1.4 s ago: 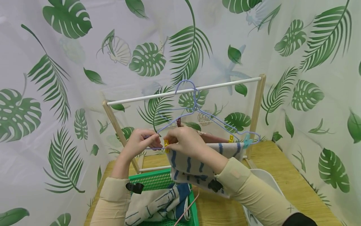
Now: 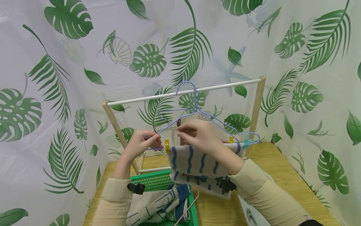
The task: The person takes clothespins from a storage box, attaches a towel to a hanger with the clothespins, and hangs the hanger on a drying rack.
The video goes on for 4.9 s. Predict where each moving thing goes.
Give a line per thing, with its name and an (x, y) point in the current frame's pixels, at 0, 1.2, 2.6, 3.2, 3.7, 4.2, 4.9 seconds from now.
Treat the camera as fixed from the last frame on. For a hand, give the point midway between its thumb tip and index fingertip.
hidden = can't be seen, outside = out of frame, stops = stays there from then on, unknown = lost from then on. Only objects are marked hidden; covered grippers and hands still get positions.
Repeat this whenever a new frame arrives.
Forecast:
blue wire hanger: (197, 123) (192, 123) (194, 105) (189, 97) (185, 104) (182, 112) (186, 121)
white towel with wavy blue stripes: (200, 168) (201, 165) (201, 154) (201, 146) (197, 147) (192, 156) (193, 158)
yellow clothespin: (168, 146) (164, 145) (164, 125) (165, 114) (163, 117) (159, 124) (162, 131)
light blue clothespin: (247, 142) (241, 142) (241, 133) hidden hidden hidden hidden
left hand: (168, 138) (165, 137) (165, 118) (166, 109) (164, 111) (162, 117) (166, 123)
right hand: (184, 131) (225, 117) (231, 117) (228, 111) (220, 116) (213, 123) (215, 131)

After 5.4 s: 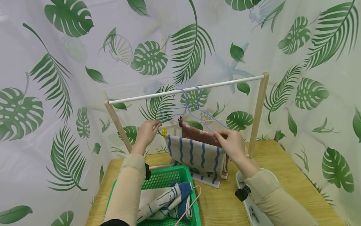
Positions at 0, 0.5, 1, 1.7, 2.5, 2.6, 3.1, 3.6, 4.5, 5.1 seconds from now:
yellow clothespin: (165, 132) (165, 132) (163, 133) (170, 126) (172, 124) stops
light blue clothespin: hidden hidden (223, 150) (225, 145) (227, 143) stops
left hand: (169, 124) (167, 124) (162, 123) (155, 127) (159, 151) (160, 154) (163, 162) (164, 166) stops
right hand: (218, 133) (218, 133) (221, 135) (230, 135) (249, 144) (251, 146) (257, 160) (258, 172) (256, 181) (253, 182)

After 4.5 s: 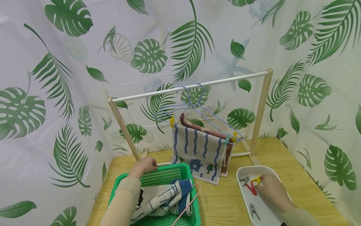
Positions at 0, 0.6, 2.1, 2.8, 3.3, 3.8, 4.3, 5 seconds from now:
red clothespin: (252, 188) (252, 188) (252, 190) (252, 186) (253, 185) (246, 179) (239, 174) (230, 169)
right hand: (257, 178) (254, 180) (252, 182) (252, 181) (251, 179) (247, 171) (242, 167) (234, 163)

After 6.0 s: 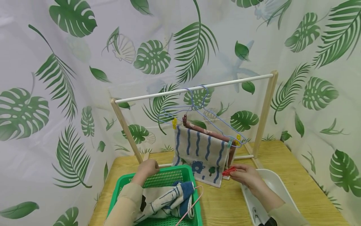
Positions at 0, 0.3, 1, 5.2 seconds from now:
red clothespin: (229, 171) (228, 172) (227, 173) (226, 179)
left hand: (166, 166) (166, 165) (152, 185) unknown
right hand: (232, 165) (231, 165) (229, 167) (228, 172)

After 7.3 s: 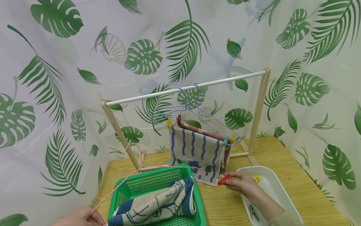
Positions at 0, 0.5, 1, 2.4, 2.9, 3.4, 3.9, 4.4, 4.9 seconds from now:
red clothespin: (225, 180) (225, 179) (224, 170) (227, 148) (230, 134) (238, 114) (247, 106) (250, 113) (252, 118)
pink wire hanger: (142, 180) (141, 180) (141, 178) (146, 134) (149, 110) (145, 91) (158, 97) (165, 106) (169, 110)
blue and white Doraemon towel: (155, 204) (155, 204) (154, 204) (151, 186) (152, 166) (163, 151) (178, 157) (183, 161) (185, 165)
left hand: (117, 216) (116, 217) (115, 216) (103, 168) (101, 145) (103, 136) (118, 138) (127, 143) (131, 143)
right hand: (226, 172) (226, 172) (226, 163) (229, 143) (232, 130) (240, 111) (247, 105) (252, 112) (254, 115)

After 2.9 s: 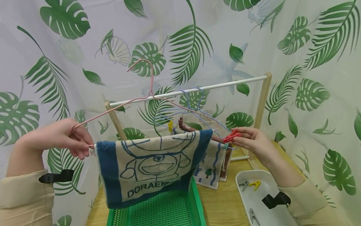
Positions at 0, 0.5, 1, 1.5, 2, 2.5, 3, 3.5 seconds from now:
red clothespin: (232, 137) (240, 116) (249, 110) (251, 116) (254, 121) (253, 128) (253, 133) (253, 137)
pink wire hanger: (152, 112) (149, 92) (161, 99) (168, 108) (172, 111) (177, 111) (180, 114) (181, 117)
blue and white Doraemon towel: (154, 167) (165, 152) (180, 159) (184, 163) (186, 166) (187, 167) (186, 169) (185, 171)
left hand: (104, 145) (107, 136) (121, 138) (130, 143) (134, 144) stops
right hand: (234, 133) (242, 114) (249, 108) (254, 115) (255, 118) (255, 126) (256, 132) (255, 136)

